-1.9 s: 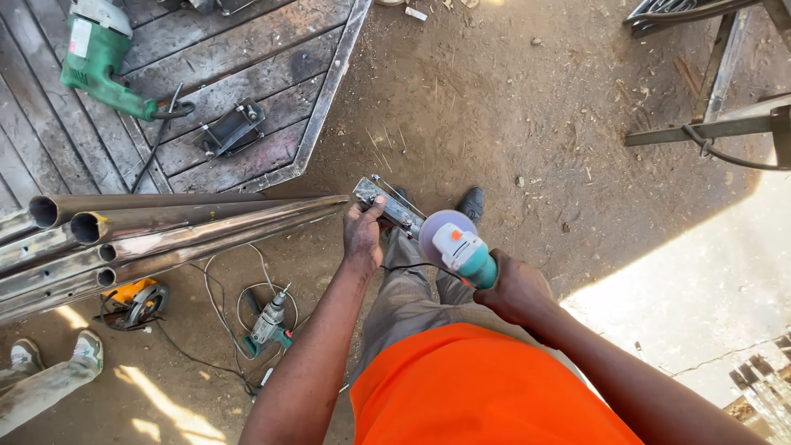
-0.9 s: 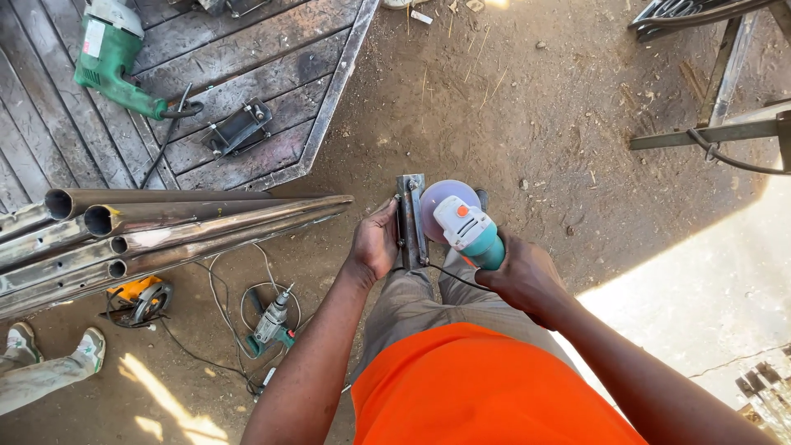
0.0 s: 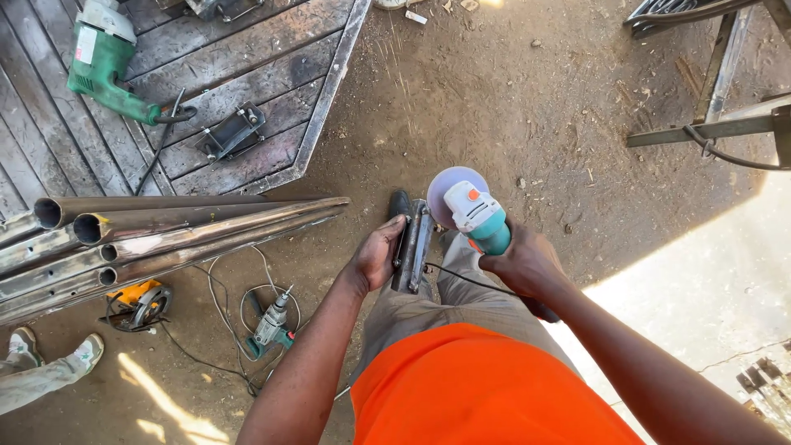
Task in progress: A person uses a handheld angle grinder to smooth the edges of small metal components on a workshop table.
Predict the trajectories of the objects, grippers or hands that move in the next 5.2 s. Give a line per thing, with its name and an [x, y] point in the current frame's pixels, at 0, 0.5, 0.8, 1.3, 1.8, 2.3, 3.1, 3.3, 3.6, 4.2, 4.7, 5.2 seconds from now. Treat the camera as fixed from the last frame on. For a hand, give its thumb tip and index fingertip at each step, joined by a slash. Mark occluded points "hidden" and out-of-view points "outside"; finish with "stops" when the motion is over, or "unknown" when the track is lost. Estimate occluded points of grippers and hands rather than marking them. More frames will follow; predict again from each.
teal and white angle grinder: [484, 226] [470, 252] [467, 253] [460, 257] [473, 258] [468, 247] [484, 265] [482, 261] [479, 267] [479, 271] [482, 269] [486, 266]
metal bracket with bolts: [414, 245] [401, 200] [412, 201] [427, 208] [412, 207] [402, 200] [389, 202] [389, 199] [389, 202] [388, 208] [389, 208] [389, 202]
left hand: [405, 222]/[413, 217] [384, 209]/[395, 201] [395, 213]/[403, 206] [406, 212]/[422, 212] [391, 211]/[398, 207] [387, 205]/[408, 193] [363, 188]/[378, 179] [361, 188]/[377, 178] [360, 193]/[375, 184] stops
right hand: [483, 264]/[493, 240] [465, 302]/[466, 280] [464, 299]/[464, 278] [453, 299]/[455, 279] [471, 309]/[468, 288] [465, 289]/[464, 270] [480, 309]/[483, 289] [485, 305]/[488, 285] [482, 312]/[481, 290] [476, 316]/[476, 294] [488, 311]/[491, 288] [493, 308]/[495, 281]

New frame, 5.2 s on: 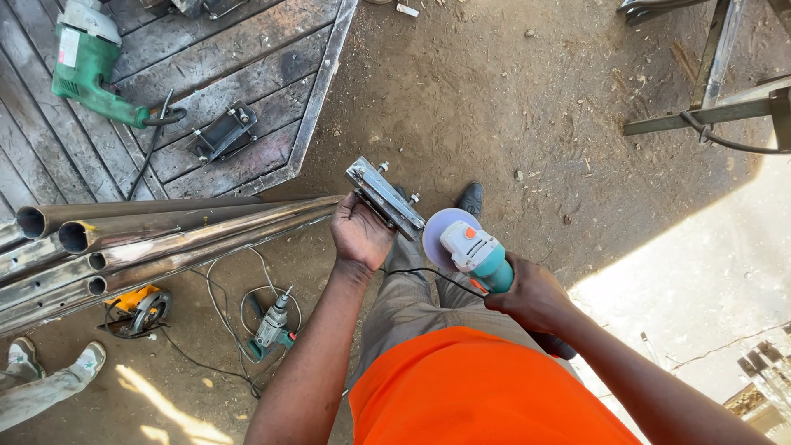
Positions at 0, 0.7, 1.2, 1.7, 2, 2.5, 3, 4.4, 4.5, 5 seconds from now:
teal and white angle grinder: [486, 260] [486, 258] [483, 254] [488, 260] [482, 263] [473, 265] [461, 255] [494, 245] [497, 244] [500, 218]
metal bracket with bolts: [386, 198] [399, 211] [406, 215] [389, 196] [392, 192] [397, 194] [405, 191] outside stops
metal bracket with bolts: [224, 132] [224, 132] [224, 132] [224, 132] [224, 132] [224, 132] [224, 132] [224, 138] [222, 138] [316, 136]
left hand: [352, 193]/[370, 179] [370, 198]/[387, 190] [383, 200]/[399, 192] [357, 194]/[374, 178] [358, 198]/[373, 178] [361, 201]/[379, 183] [382, 205]/[399, 199] [224, 178]/[220, 147] [224, 166]/[210, 147] [284, 131]/[304, 119]
right hand: [494, 303]/[496, 275] [491, 297]/[495, 266] [481, 297]/[489, 263] [497, 302]/[498, 279] [485, 309]/[481, 286] [475, 312]/[471, 288] [461, 302]/[458, 276] [482, 287]/[490, 270] [485, 283]/[493, 267] [484, 265]/[495, 254]

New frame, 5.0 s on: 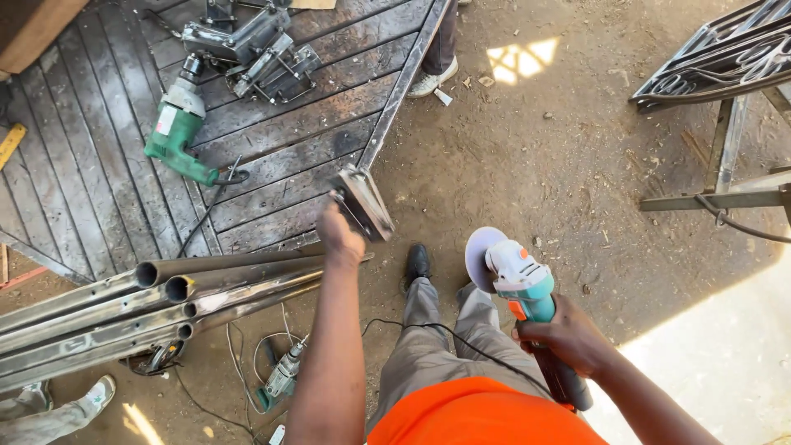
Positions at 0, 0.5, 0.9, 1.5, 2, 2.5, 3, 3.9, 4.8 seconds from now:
teal and white angle grinder: [529, 292] [514, 302] [487, 301] [464, 301] [453, 305] [460, 320] [475, 328] [487, 328] [507, 320]
metal bracket with bolts: [362, 204] [407, 275] [407, 294] [402, 308] [394, 307] [407, 288] [405, 239] [418, 277] [423, 331]
left hand: [335, 198]/[353, 189] [389, 246]/[398, 251] [421, 289]/[421, 279] [404, 299]/[409, 296] [391, 278]/[398, 290] [407, 252]/[408, 261] [394, 226]/[390, 225] [400, 231]/[421, 232] [439, 296]/[444, 311]
right hand: [514, 335]/[524, 325] [499, 351]/[508, 332] [474, 341]/[498, 313] [458, 342]/[477, 313] [448, 347]/[471, 313] [451, 364]/[476, 326] [466, 371]/[487, 336] [481, 376]/[491, 331] [494, 365]/[513, 328]

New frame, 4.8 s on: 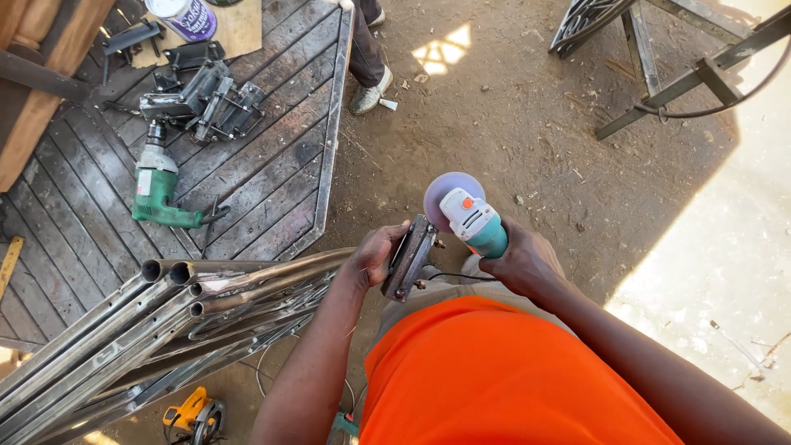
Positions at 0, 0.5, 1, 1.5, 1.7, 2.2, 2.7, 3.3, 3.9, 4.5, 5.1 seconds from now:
teal and white angle grinder: [481, 229] [482, 232] [482, 234] [462, 240] [461, 246] [449, 241] [431, 234] [444, 239] [466, 231] [458, 234] [466, 237]
metal bracket with bolts: [409, 258] [408, 254] [404, 252] [382, 191] [380, 185] [385, 191] [377, 180] [364, 186] [363, 196] [388, 212] [383, 210]
left hand: [416, 229]/[425, 240] [408, 224]/[415, 233] [402, 224]/[412, 232] [356, 200]/[369, 186] [348, 199]/[358, 179] [356, 214]/[363, 198] [358, 210]/[361, 198] [338, 209]/[336, 192] [329, 201]/[338, 181] [371, 191]/[378, 192] [360, 194]/[367, 194]
right hand: [482, 269]/[490, 236] [478, 269]/[493, 240] [478, 269]/[494, 243] [465, 282]/[463, 268] [462, 292]/[461, 275] [447, 287]/[446, 269] [433, 280]/[431, 262] [447, 283]/[448, 267] [468, 274]/[471, 262] [463, 274]/[466, 248] [468, 275]/[475, 252]

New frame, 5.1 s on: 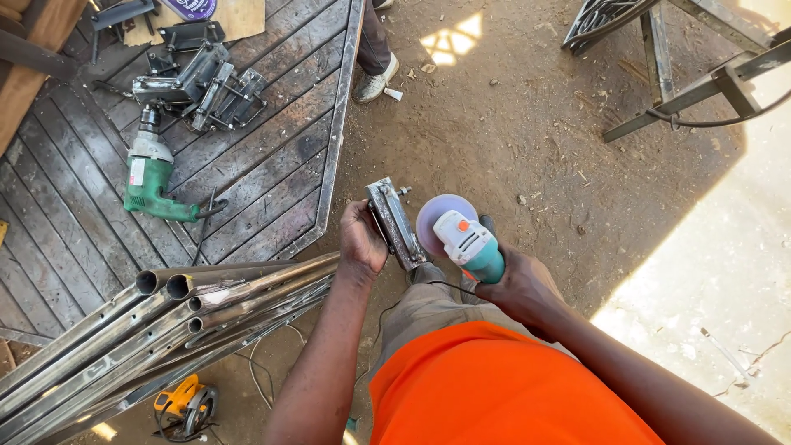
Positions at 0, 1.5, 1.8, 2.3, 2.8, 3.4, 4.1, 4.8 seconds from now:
teal and white angle grinder: [478, 252] [469, 263] [469, 248] [470, 238] [473, 201] [431, 192] [322, 128] [260, 179]
metal bracket with bolts: [395, 224] [384, 208] [398, 227] [372, 225] [280, 186] [288, 185] stops
left hand: [368, 199]/[375, 200] [362, 189]/[366, 187] [380, 207]/[385, 205] [359, 202]/[363, 206] [293, 181]/[276, 192] [445, 243]/[454, 238] [388, 166]/[366, 159] [310, 191]/[296, 211]
right hand: [480, 293]/[486, 267] [480, 305]/[480, 286] [473, 293]/[474, 278] [470, 284]/[472, 273] [449, 224]/[459, 224] [418, 222]/[425, 220] [328, 163]/[345, 154] [379, 110]/[390, 112]

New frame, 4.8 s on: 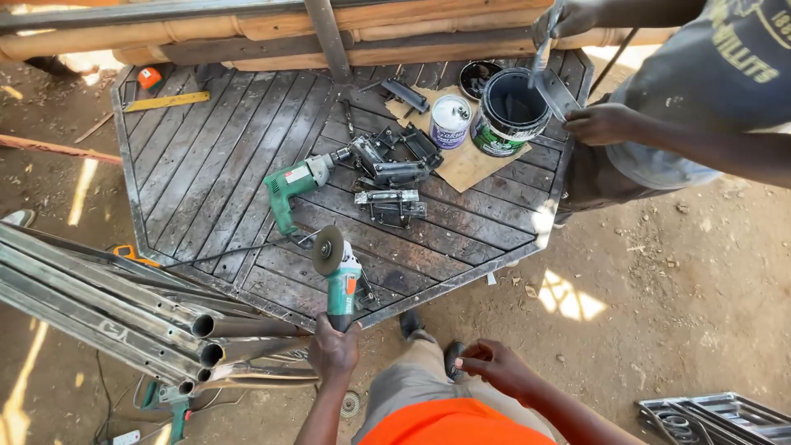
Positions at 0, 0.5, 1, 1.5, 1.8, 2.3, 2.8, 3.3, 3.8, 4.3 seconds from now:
teal and white angle grinder: [342, 282] [318, 258] [318, 271] [320, 292] stops
metal bracket with bolts: [366, 290] [366, 290] [366, 290] [366, 290] [366, 290] [351, 272] [420, 229] [414, 204] [448, 204] [450, 203]
left hand: [359, 324]/[336, 320] [334, 293]/[306, 289] [337, 300]/[304, 302] [346, 315]/[313, 326] [343, 312]/[311, 321] [370, 285]/[358, 286] [413, 247]/[408, 222] [428, 187]/[421, 203] [472, 199]/[440, 193] [466, 197]/[438, 195]
right hand: [456, 361]/[462, 366] [463, 295]/[465, 299] [453, 290]/[459, 293] [483, 260]/[487, 264] [480, 266]/[484, 270] [463, 261]/[469, 260] [445, 220]/[445, 221] [453, 191]/[452, 191] [469, 189]/[466, 187] [479, 188]/[470, 193]

